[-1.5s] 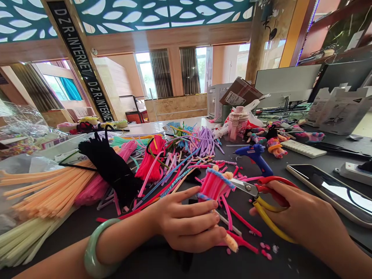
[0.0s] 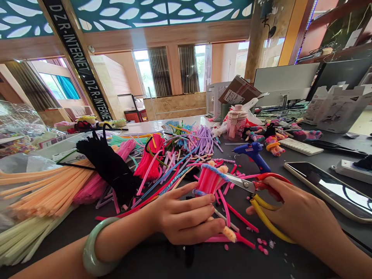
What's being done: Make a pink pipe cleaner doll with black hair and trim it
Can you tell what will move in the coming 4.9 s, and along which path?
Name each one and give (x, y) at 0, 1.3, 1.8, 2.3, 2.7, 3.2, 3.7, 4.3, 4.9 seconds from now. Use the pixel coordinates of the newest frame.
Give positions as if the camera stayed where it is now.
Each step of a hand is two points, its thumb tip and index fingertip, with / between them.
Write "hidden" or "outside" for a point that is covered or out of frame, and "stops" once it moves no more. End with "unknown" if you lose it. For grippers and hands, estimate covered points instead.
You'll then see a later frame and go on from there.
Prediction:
pink pipe cleaner doll with black hair: (204, 195) (207, 199) (213, 203) stops
red and yellow handled scissors: (253, 191) (259, 183) (258, 185) (253, 196) (253, 198) (253, 197) (253, 196) (256, 197) (250, 233)
left hand: (219, 231)/(216, 226) (201, 210)/(228, 218) (187, 190)/(185, 185) (189, 199)/(187, 192) (192, 203)/(188, 194) (195, 206)/(187, 197) (195, 211)/(187, 201) (199, 226)/(194, 208) (200, 252)/(190, 221)
right hand: (256, 200)/(259, 190) (250, 197)/(259, 179) (250, 200)/(258, 182) (253, 206)/(257, 192) (254, 207)/(256, 192) (255, 207)/(255, 191) (254, 207)/(256, 193) (253, 207)/(257, 194) (244, 237)/(248, 221)

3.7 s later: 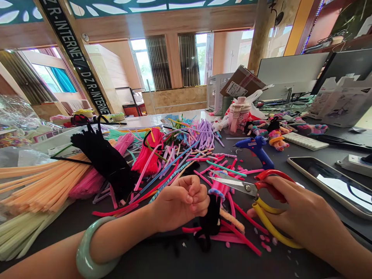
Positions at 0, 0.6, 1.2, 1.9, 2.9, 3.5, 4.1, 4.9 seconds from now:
red and yellow handled scissors: (255, 191) (258, 192) (252, 230) (252, 232) (253, 229) (256, 228) (252, 229) (254, 227)
left hand: (194, 208)/(186, 198) (200, 225)/(194, 205) (200, 256)/(189, 218) (190, 276)/(187, 219) (194, 259)/(185, 212) (197, 254)/(184, 213) (195, 263)/(187, 215) (190, 278)/(186, 217)
right hand: (255, 203)/(258, 188) (255, 203)/(259, 190) (246, 233)/(249, 218) (243, 249)/(258, 231) (245, 234)/(258, 226) (247, 236)/(254, 219) (254, 223)/(256, 223) (251, 234)/(252, 221)

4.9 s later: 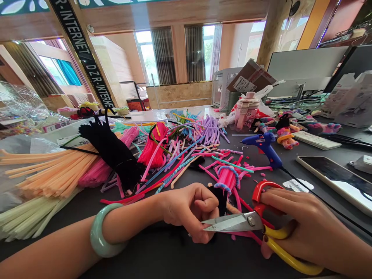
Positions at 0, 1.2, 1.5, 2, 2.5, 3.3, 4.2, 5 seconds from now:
red and yellow handled scissors: (260, 222) (258, 225) (258, 225) (259, 224) (259, 223) (266, 201) (259, 195) (257, 197)
left hand: (200, 264)/(193, 208) (208, 248)/(192, 207) (208, 246)/(192, 205) (205, 249)/(193, 206) (208, 247)/(194, 209) (220, 214)/(199, 198) (208, 165)/(201, 181) (210, 168)/(203, 183)
right hand: (257, 229)/(258, 215) (254, 246)/(263, 226) (257, 232)/(267, 226) (252, 230)/(268, 225) (252, 223)/(265, 222) (255, 214)/(258, 193) (261, 204)/(263, 191) (259, 203)/(264, 192)

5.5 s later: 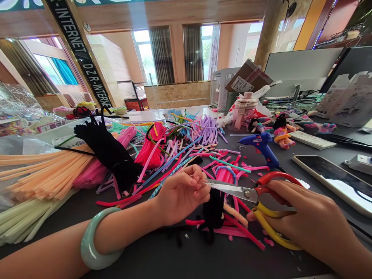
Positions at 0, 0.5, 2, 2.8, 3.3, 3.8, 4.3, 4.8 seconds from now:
red and yellow handled scissors: (255, 197) (258, 199) (257, 198) (257, 196) (257, 194) (257, 194) (257, 193) (260, 191)
left hand: (198, 188)/(194, 184) (207, 192)/(200, 186) (211, 186)/(201, 181) (211, 183)/(201, 181) (213, 182)/(203, 179) (213, 181)/(204, 178) (213, 182)/(204, 179) (215, 183)/(205, 181)
right hand: (261, 201)/(263, 194) (258, 200)/(267, 197) (266, 199)/(265, 195) (263, 199)/(268, 194) (259, 199)/(266, 192) (261, 200)/(265, 192) (267, 194)/(269, 193) (264, 196)/(267, 190)

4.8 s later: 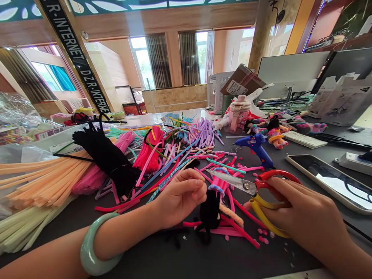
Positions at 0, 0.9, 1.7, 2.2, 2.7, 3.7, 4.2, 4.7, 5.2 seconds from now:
red and yellow handled scissors: (255, 191) (291, 180) (289, 173) (248, 174) (245, 171) (258, 169) (249, 183) (199, 156) (198, 164)
left hand: (208, 185)/(200, 183) (208, 188)/(199, 183) (224, 230)/(248, 232) (263, 239)/(271, 227) (232, 211)/(237, 226) (225, 198)/(223, 177) (226, 206)/(217, 180) (195, 170)/(191, 162) (193, 177)/(191, 167)
right hand: (258, 196)/(261, 190) (260, 191)/(263, 189) (274, 186)/(257, 188) (238, 180)/(220, 190) (235, 175)/(227, 185) (229, 194)/(217, 175) (222, 195)/(218, 184) (253, 170)/(257, 170) (262, 170)/(267, 168)

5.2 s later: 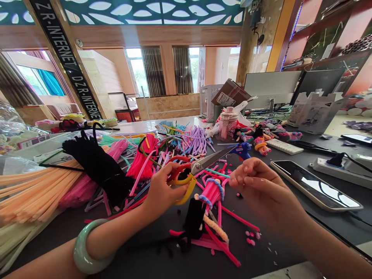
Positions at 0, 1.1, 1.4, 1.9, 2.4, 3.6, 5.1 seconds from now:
red and yellow handled scissors: (191, 171) (198, 178) (197, 177) (197, 179) (198, 180) stops
left hand: (186, 184)/(184, 174) (189, 187)/(186, 177) (190, 186)/(186, 175) (192, 188)/(187, 178) (192, 190)/(190, 176) (197, 191)/(193, 177) (196, 193)/(193, 180)
right hand: (244, 177)/(248, 174) (249, 170)/(261, 174) (249, 168)/(261, 174) (250, 168)/(260, 176) (248, 169)/(258, 179) stops

